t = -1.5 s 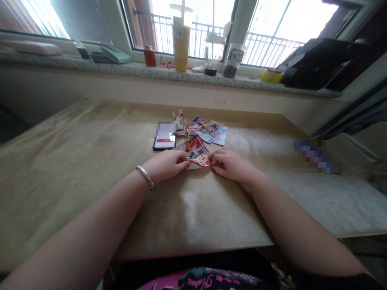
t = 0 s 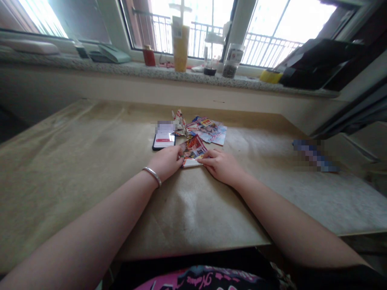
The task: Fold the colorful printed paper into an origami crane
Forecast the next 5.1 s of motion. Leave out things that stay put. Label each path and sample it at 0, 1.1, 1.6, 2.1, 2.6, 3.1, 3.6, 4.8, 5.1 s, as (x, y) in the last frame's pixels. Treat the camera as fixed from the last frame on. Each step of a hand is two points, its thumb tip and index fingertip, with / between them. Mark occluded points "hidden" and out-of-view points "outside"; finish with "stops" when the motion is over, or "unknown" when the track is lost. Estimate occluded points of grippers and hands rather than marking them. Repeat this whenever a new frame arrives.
left hand: (184, 159)/(181, 159) (184, 160)/(182, 163) (187, 161)/(185, 165) (189, 160)/(189, 162) (188, 162)/(190, 164) (193, 167)/(196, 162) (195, 169)/(196, 165) (191, 172)/(199, 167) (193, 173)/(200, 168)
right hand: (204, 164)/(197, 162) (205, 161)/(198, 159) (205, 161)/(199, 159) (205, 161)/(201, 161) (205, 161)/(201, 161) (205, 161)/(202, 161) (205, 162)/(202, 162) (206, 165)/(201, 165) (209, 163)/(205, 166)

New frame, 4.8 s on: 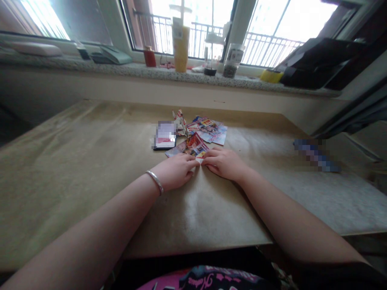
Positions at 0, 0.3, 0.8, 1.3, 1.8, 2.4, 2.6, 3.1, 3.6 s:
left hand: (192, 172)/(199, 167) (194, 173)/(201, 167) (194, 173)/(201, 168) (193, 171)/(201, 167) (193, 171)/(202, 167) (200, 175)/(205, 164) (202, 174)/(206, 164) (194, 169)/(198, 167) (190, 168)/(193, 168)
right hand: (206, 165)/(202, 165) (210, 163)/(206, 166) (215, 162)/(211, 165) (221, 161)/(217, 163) (227, 160)/(224, 163) (216, 161)/(211, 161) (211, 163)/(209, 164) stops

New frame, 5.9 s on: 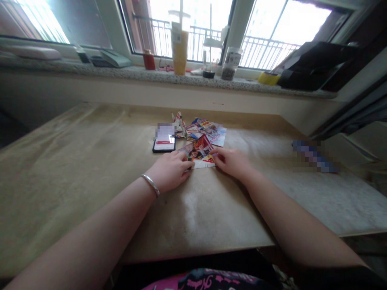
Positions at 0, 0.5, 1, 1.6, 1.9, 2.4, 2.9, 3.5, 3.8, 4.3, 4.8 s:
colorful printed folding paper: (201, 153) (203, 155) (207, 161) (209, 163) (207, 159) (198, 161) (198, 161) (198, 158) (203, 159) stops
left hand: (189, 172)/(193, 167) (190, 170)/(197, 157) (190, 170)/(201, 156) (192, 168)/(204, 160) (192, 159)/(191, 164) (180, 157)/(182, 159) (193, 175)/(189, 177) (185, 167)/(188, 169) (192, 175)/(194, 174) (188, 177)/(198, 170) (188, 177)/(195, 172)
right hand: (215, 157)/(210, 156) (215, 155)/(210, 154) (217, 154)/(210, 150) (218, 150)/(212, 147) (222, 152)/(213, 145) (214, 160)/(210, 161) (215, 171)/(208, 171) (209, 170)/(208, 172) (212, 167)/(212, 169) (209, 166)/(210, 168) (208, 162)/(210, 163)

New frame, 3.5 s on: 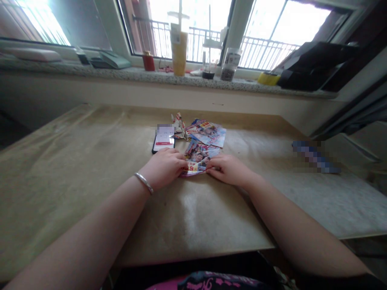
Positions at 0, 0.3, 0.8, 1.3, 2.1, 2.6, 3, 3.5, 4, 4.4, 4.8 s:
colorful printed folding paper: (198, 159) (202, 160) (201, 160) (201, 159) (206, 159) (205, 160) (201, 160) stops
left hand: (185, 168)/(187, 171) (191, 176)/(193, 175) (187, 178)/(197, 171) (188, 179)/(195, 173) (188, 180)/(197, 171) (189, 180)/(196, 172) (189, 179)/(196, 172) (187, 179)/(194, 174) (187, 178)/(194, 174) (189, 179)/(195, 174) (187, 178)/(192, 175)
right hand: (209, 171)/(207, 173) (211, 169)/(212, 171) (209, 167)/(210, 169) (208, 163)/(210, 164) (214, 163)/(216, 165) (213, 161)/(215, 163) (202, 164)/(207, 164) stops

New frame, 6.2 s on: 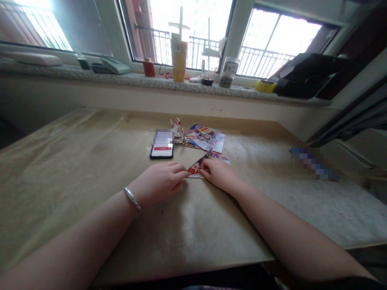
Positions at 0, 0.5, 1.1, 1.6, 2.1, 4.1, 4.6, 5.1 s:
colorful printed folding paper: (200, 165) (199, 165) (202, 161) (201, 164) (199, 164) (204, 165) (199, 167) (192, 174)
left hand: (181, 181)/(186, 180) (186, 185)/(190, 182) (185, 184)/(192, 180) (186, 185)/(192, 180) (184, 184)/(191, 179) (176, 180)/(172, 186) (184, 182)/(193, 175) (176, 174)/(194, 163)
right hand: (200, 171)/(203, 172) (201, 171)/(202, 171) (198, 178)/(192, 179) (207, 178)/(205, 182) (205, 176)/(203, 178) (229, 173)/(225, 177) (211, 171)/(205, 166) (207, 167)/(196, 170)

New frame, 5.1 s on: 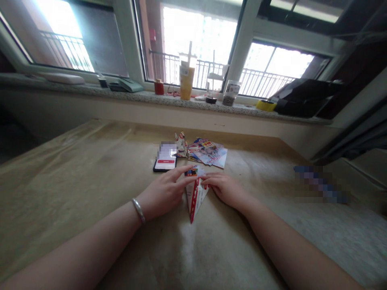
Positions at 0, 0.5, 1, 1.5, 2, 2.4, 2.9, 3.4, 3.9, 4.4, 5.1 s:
colorful printed folding paper: (195, 190) (200, 192) (200, 192) (203, 194) (204, 195) (206, 198) (203, 192) (205, 193) (207, 191) (205, 188) (205, 186)
left hand: (179, 190)/(198, 179) (190, 194)/(197, 178) (194, 192)/(197, 175) (186, 189)/(192, 182) (193, 202)/(195, 196) (197, 210)/(205, 200) (195, 200)/(201, 190) (200, 201)/(202, 198) (202, 205)/(210, 191) (203, 213)/(211, 191) (203, 208)/(210, 195)
right hand: (210, 183)/(199, 185) (201, 190)/(199, 172) (203, 190)/(201, 167) (216, 189)/(205, 185) (217, 189)/(208, 188) (222, 198)/(204, 188) (219, 198)/(206, 176) (220, 197)/(219, 196) (221, 197)/(215, 191) (219, 192)/(216, 190) (215, 191)/(217, 189)

